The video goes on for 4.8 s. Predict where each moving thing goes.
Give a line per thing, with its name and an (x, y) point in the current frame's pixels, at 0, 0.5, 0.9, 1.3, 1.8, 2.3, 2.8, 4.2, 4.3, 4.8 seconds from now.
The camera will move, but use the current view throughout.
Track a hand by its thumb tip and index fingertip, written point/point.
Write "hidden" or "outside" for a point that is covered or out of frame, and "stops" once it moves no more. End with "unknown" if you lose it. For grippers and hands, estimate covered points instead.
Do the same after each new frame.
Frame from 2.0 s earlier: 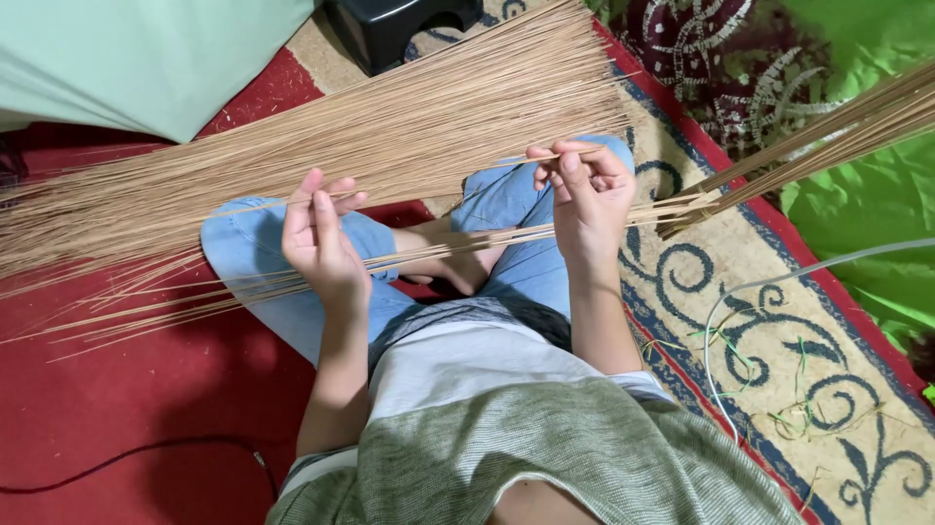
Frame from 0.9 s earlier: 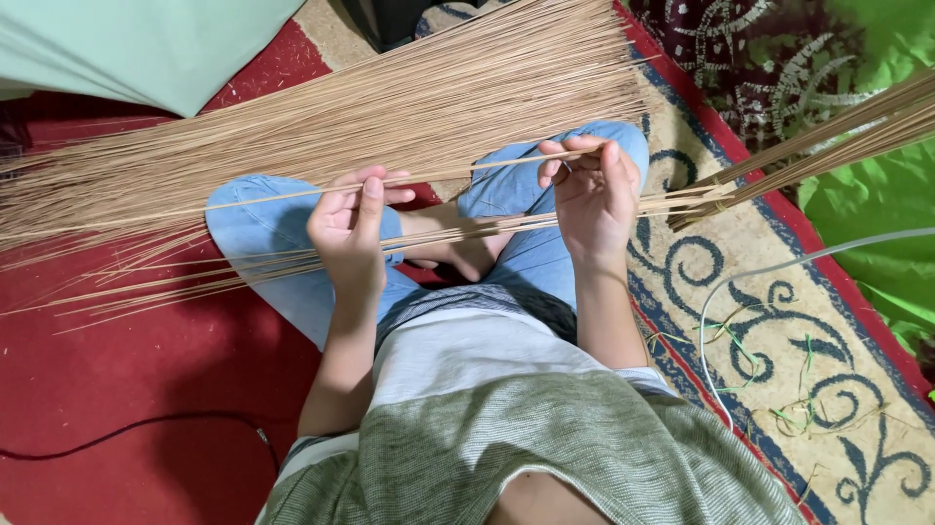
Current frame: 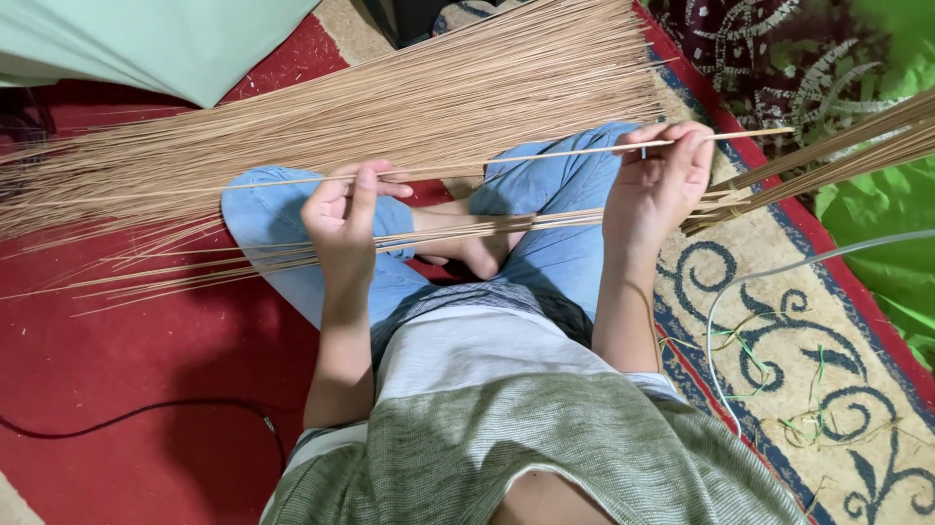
thin tan palm-rib stick: (446, 166) (560, 158) (603, 186) (603, 186) (612, 204) (626, 211) (630, 216) (665, 178) stops
left hand: (364, 172)/(385, 167) (339, 172)/(365, 168) (434, 190)/(456, 186) (428, 186)/(452, 183) (450, 194)/(470, 191) (441, 194)/(464, 195) (436, 193)/(460, 199) (360, 180)/(401, 173) (352, 178)/(390, 159) (333, 181)/(365, 144)
right hand: (701, 142)/(674, 140) (691, 145)/(657, 150) (578, 181)/(546, 194) (597, 179)/(561, 192) (569, 194)/(546, 201) (562, 200)/(542, 204) (549, 202)/(527, 212) (631, 158)/(601, 177) (625, 159)/(599, 178) (614, 159)/(585, 180)

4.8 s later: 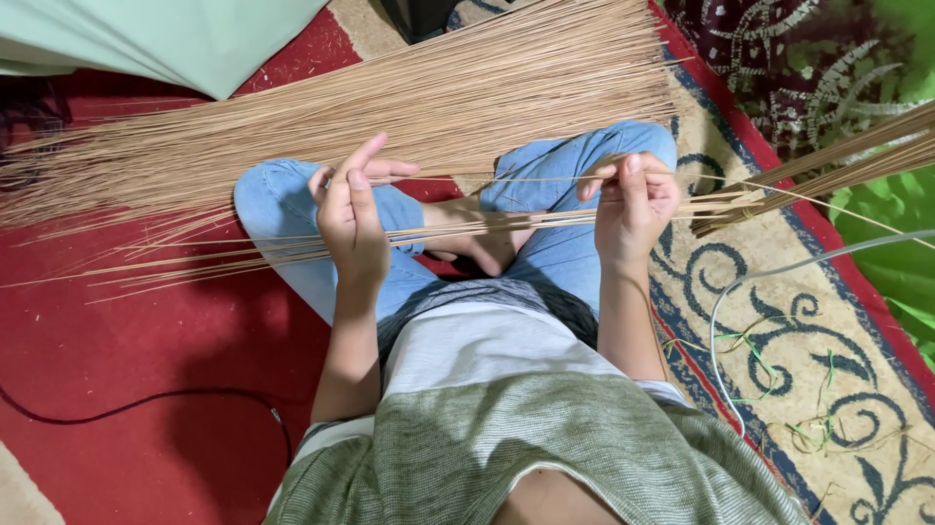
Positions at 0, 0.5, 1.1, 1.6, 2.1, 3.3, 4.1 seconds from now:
thin tan palm-rib stick: (687, 176) (689, 173) (675, 180) (629, 181) (597, 164) (580, 170) (473, 184)
left hand: (351, 172)/(383, 135) (340, 170)/(343, 119) (382, 167)/(421, 161) (464, 185)/(492, 190) (367, 165)/(397, 166) (459, 179)/(483, 182) (459, 175)/(486, 178)
right hand: (631, 156)/(601, 176) (622, 156)/(599, 173) (600, 161)/(581, 167) (557, 173)/(552, 195) (622, 152)/(613, 164) (554, 165)/(541, 181) (557, 166)/(545, 177)

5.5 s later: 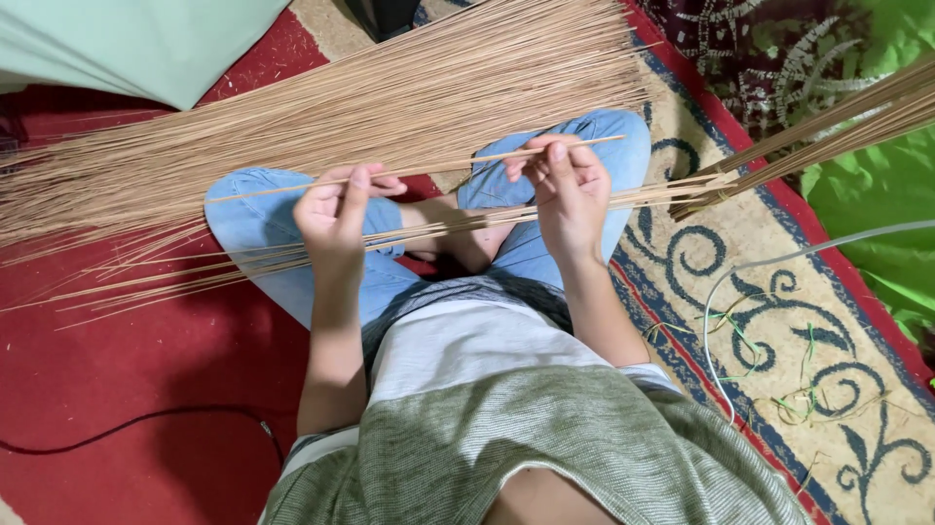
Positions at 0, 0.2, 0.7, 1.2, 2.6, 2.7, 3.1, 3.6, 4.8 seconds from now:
thin tan palm-rib stick: (329, 182) (312, 187) (283, 204) (283, 209) (534, 170) (562, 155) (581, 195) (575, 165) (471, 154)
left hand: (358, 171)/(381, 168) (360, 171)/(383, 171) (416, 178)/(434, 178) (421, 178)/(436, 187) (401, 179)/(414, 177) (355, 173)/(370, 171) (441, 190)/(452, 188) (390, 176)/(410, 172) (311, 173)/(263, 167)
right hand: (558, 147)/(531, 144) (561, 145)/(543, 146) (526, 170)/(515, 159) (521, 168)/(519, 161) (575, 160)/(567, 166) (628, 146)/(617, 151) (517, 186)/(525, 191) (554, 155)/(559, 163) (619, 131)/(700, 133)

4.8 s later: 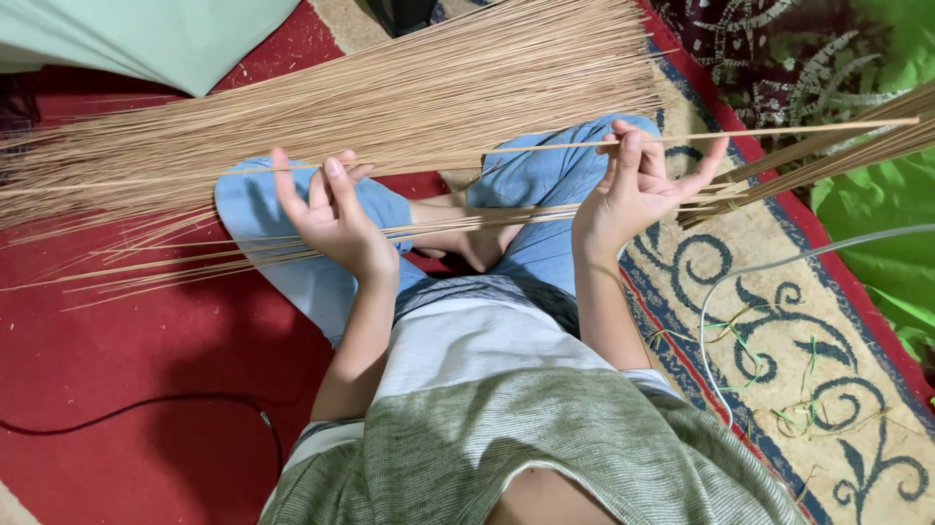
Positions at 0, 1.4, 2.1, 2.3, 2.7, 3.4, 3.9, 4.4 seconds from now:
thin tan palm-rib stick: (489, 152) (466, 221) hidden hidden hidden hidden hidden hidden
thin tan palm-rib stick: hidden hidden hidden hidden hidden (433, 81) (448, 65) (377, 155)
left hand: (329, 164)/(281, 155) (405, 234)/(406, 228) (402, 116)/(404, 101) (399, 116)/(404, 107) (397, 105)/(403, 105) (396, 108)/(391, 100) (336, 81)/(324, 75) (408, 146)/(409, 133)
right hand: (637, 135)/(718, 140) (548, 213)/(546, 207) (523, 81)/(518, 77) (528, 78)/(523, 75) (526, 82)/(523, 81) (538, 67)/(537, 65) (615, 34)/(650, 43) (551, 125)/(562, 128)

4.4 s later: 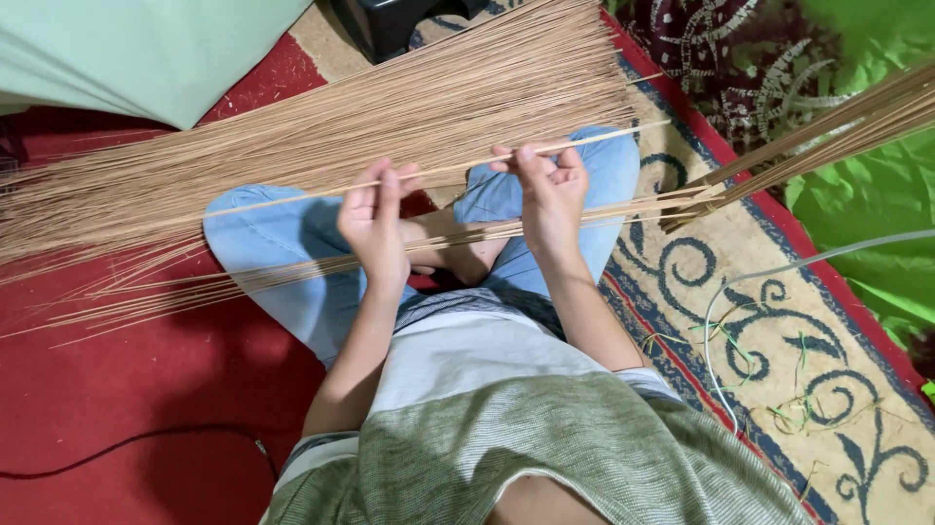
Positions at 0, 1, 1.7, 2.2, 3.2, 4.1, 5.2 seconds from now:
thin tan palm-rib stick: (358, 185) (311, 211) (308, 216) (311, 224) (347, 200) (419, 203) (420, 217)
left hand: (388, 175)/(388, 162) (383, 198)/(387, 189) (380, 204)/(383, 193) (383, 205)/(387, 194) (353, 198)/(363, 188) (395, 210)/(401, 197) (439, 219)/(439, 208)
right hand: (522, 148)/(533, 150) (529, 181)/(525, 159) (528, 191)/(523, 164) (545, 179)/(548, 179) (593, 155)/(583, 150) (603, 172)/(599, 153) (581, 193)/(575, 189)

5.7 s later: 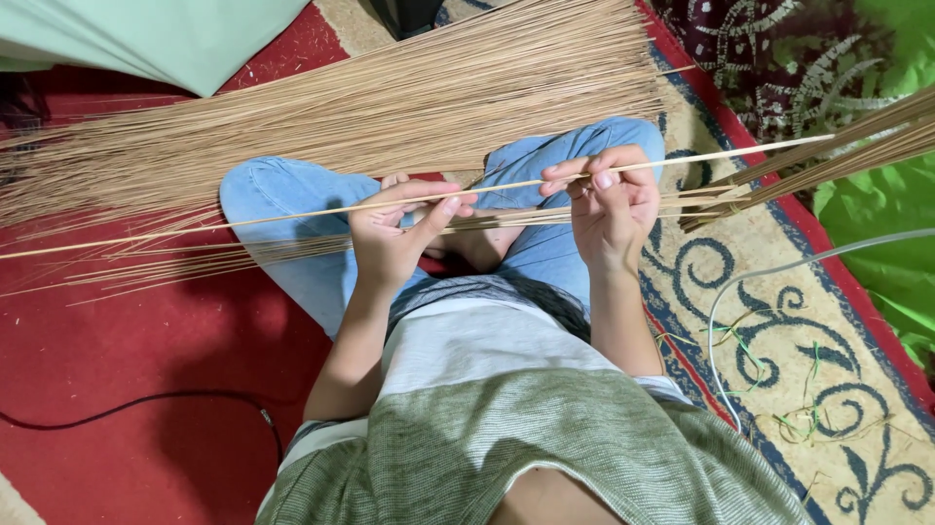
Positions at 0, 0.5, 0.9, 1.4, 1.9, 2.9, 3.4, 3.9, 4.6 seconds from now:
thin tan palm-rib stick: (431, 197) (437, 200) (436, 203) (438, 202) (436, 198) (458, 208) stops
left hand: (465, 200)/(464, 186) (444, 205)/(447, 197) (445, 205)/(443, 201) (447, 207)/(437, 202) (464, 204)/(453, 198) (453, 209)/(455, 210) (426, 211)/(440, 212) (442, 211)/(436, 213) (446, 207)/(429, 214)
right hand: (605, 174)/(599, 168) (596, 191)/(590, 188) (590, 197)/(585, 198) (587, 200)/(582, 201) (609, 178)/(604, 175) (603, 199)/(600, 200) (617, 187)/(614, 188) (618, 194)/(614, 196) (614, 196)/(609, 198)

